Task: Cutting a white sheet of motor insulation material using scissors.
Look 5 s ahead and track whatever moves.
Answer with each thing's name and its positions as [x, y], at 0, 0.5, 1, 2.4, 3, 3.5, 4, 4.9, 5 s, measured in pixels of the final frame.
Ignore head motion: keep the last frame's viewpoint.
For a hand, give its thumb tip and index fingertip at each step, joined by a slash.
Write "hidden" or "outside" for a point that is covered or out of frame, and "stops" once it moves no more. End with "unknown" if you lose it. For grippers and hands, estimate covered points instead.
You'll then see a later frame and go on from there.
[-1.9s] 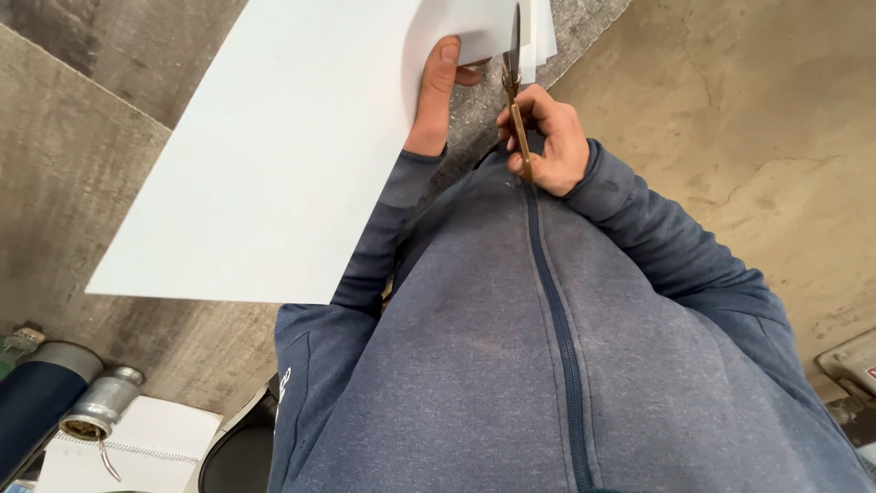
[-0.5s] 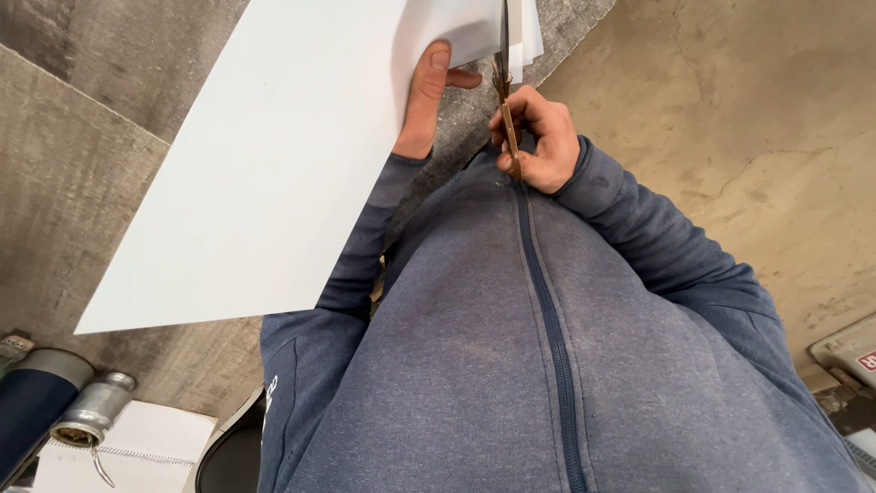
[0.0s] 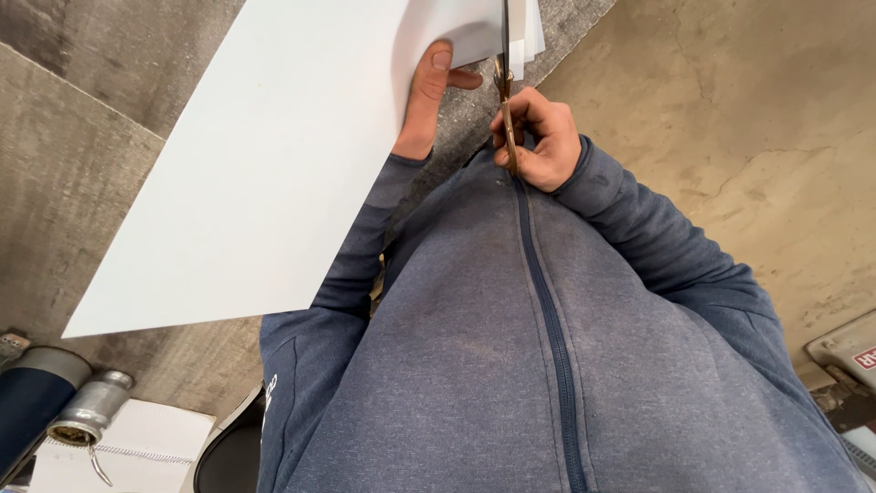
large white insulation sheet: [276, 153] [268, 155] [253, 147] [338, 114] [335, 117] [341, 119] [218, 100] [229, 90] [233, 89]
brass-handled scissors: [505, 85] [506, 82] [504, 82] [523, 65] [524, 67] [527, 66] [506, 72] [495, 90] [496, 89]
left hand: [443, 64]/[451, 25] [442, 63]/[447, 28] [444, 66]/[457, 33] [473, 102]/[486, 85] [473, 110]/[488, 95] [475, 118]/[484, 102] [413, 68]/[437, 63] [455, 52]/[455, 30] [458, 53]/[460, 30]
right hand: [494, 156]/[500, 124] [495, 147]/[502, 127] [494, 144]/[502, 129] [503, 139]/[507, 111] [507, 133]/[505, 114] [512, 124]/[511, 111] [501, 134]/[503, 118] [492, 167]/[494, 125] [493, 166]/[495, 124]

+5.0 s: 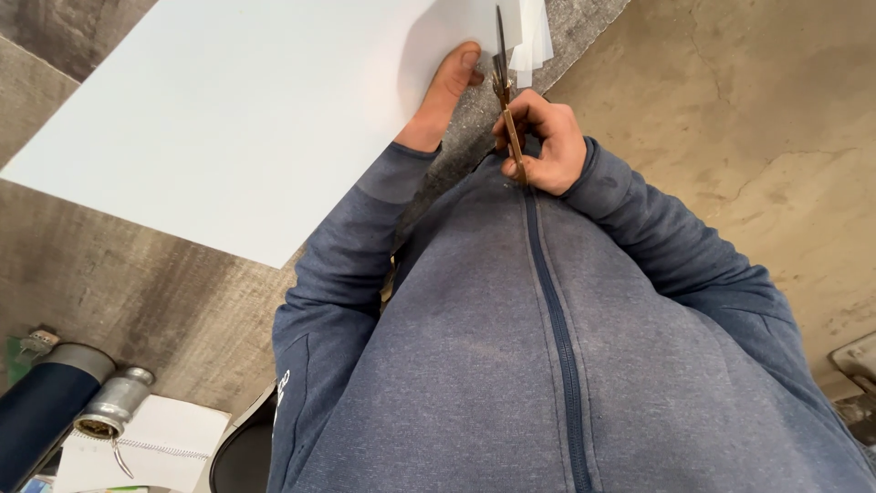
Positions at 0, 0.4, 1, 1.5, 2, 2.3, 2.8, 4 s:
large white insulation sheet: [249, 96] [252, 101] [252, 99] [254, 103] [252, 100] [252, 103] [303, 101] [352, 114]
brass-handled scissors: [504, 93] [505, 93] [506, 93] [507, 93] [507, 92] [507, 90] [519, 86] [536, 82]
left hand: [466, 59]/[469, 36] [464, 61]/[469, 34] [466, 63]/[475, 33] [464, 63]/[471, 29] [465, 64]/[468, 26] [466, 62]/[474, 30] [487, 83]/[497, 72] [503, 114]/[510, 108]
right hand: [500, 170]/[503, 128] [501, 170]/[503, 128] [504, 170]/[505, 131] [500, 166]/[505, 132] [501, 160]/[506, 136] [503, 153]/[507, 136] [506, 155]/[510, 130] [511, 153]/[512, 122]

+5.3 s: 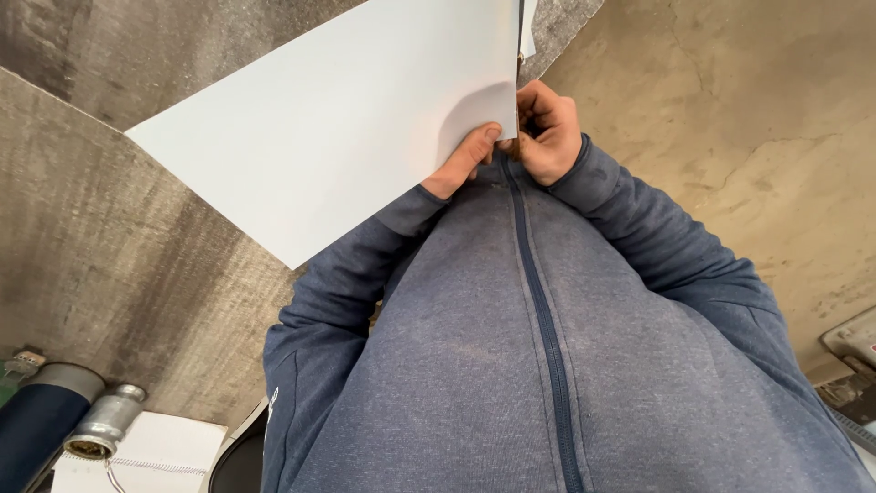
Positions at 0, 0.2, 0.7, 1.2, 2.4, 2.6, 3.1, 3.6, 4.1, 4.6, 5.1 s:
large white insulation sheet: [345, 116] [341, 112] [395, 175] [313, 87] [283, 111] [284, 111] [293, 115] [287, 120] [280, 118] [327, 121] [324, 123]
brass-handled scissors: [520, 66] [518, 64] [550, 60] [539, 61] [490, 91] [491, 91] [494, 88] [492, 87] [491, 88] [499, 92] [499, 85]
left hand: [493, 129]/[498, 137] [491, 125]/[497, 131] [481, 142]/[464, 92] [457, 103]/[452, 65] [447, 65]/[448, 40] [449, 63]/[448, 38] [449, 66]/[451, 37] [450, 69]/[453, 43] [447, 72]/[455, 54] [465, 92]/[472, 78] [463, 92]/[472, 81]
right hand: [499, 135]/[502, 112] [500, 131]/[505, 113] [516, 127]/[527, 103] [510, 115]/[522, 101] [490, 165]/[488, 124] [491, 165]/[488, 124] [490, 162]/[493, 126] [489, 154]/[493, 130] stops

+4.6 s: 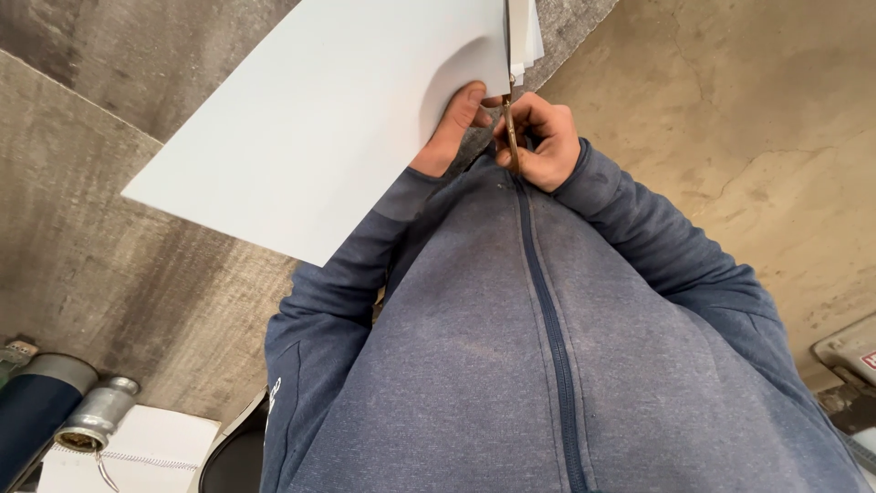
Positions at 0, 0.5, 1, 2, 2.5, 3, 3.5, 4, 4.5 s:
large white insulation sheet: [335, 116] [333, 119] [367, 114] [366, 117] [370, 115] [359, 122] [389, 95] [286, 85] [298, 91]
brass-handled scissors: [508, 93] [508, 87] [529, 78] [529, 72] [530, 69] [543, 66] [578, 72] [508, 92] [499, 96]
left hand: [475, 92]/[482, 78] [473, 92]/[482, 81] [495, 114]/[504, 106] [496, 139]/[501, 136] [496, 139]/[500, 140] [470, 140]/[472, 123] [480, 154]/[475, 95] [444, 75]/[446, 56] [455, 70]/[459, 39]
right hand: [496, 152]/[502, 131] [497, 150]/[503, 133] [507, 150]/[506, 119] [505, 141]/[509, 122] [505, 138]/[507, 122] [510, 132]/[518, 111] [527, 117]/[545, 106] [503, 160]/[502, 122] [496, 170]/[494, 124]

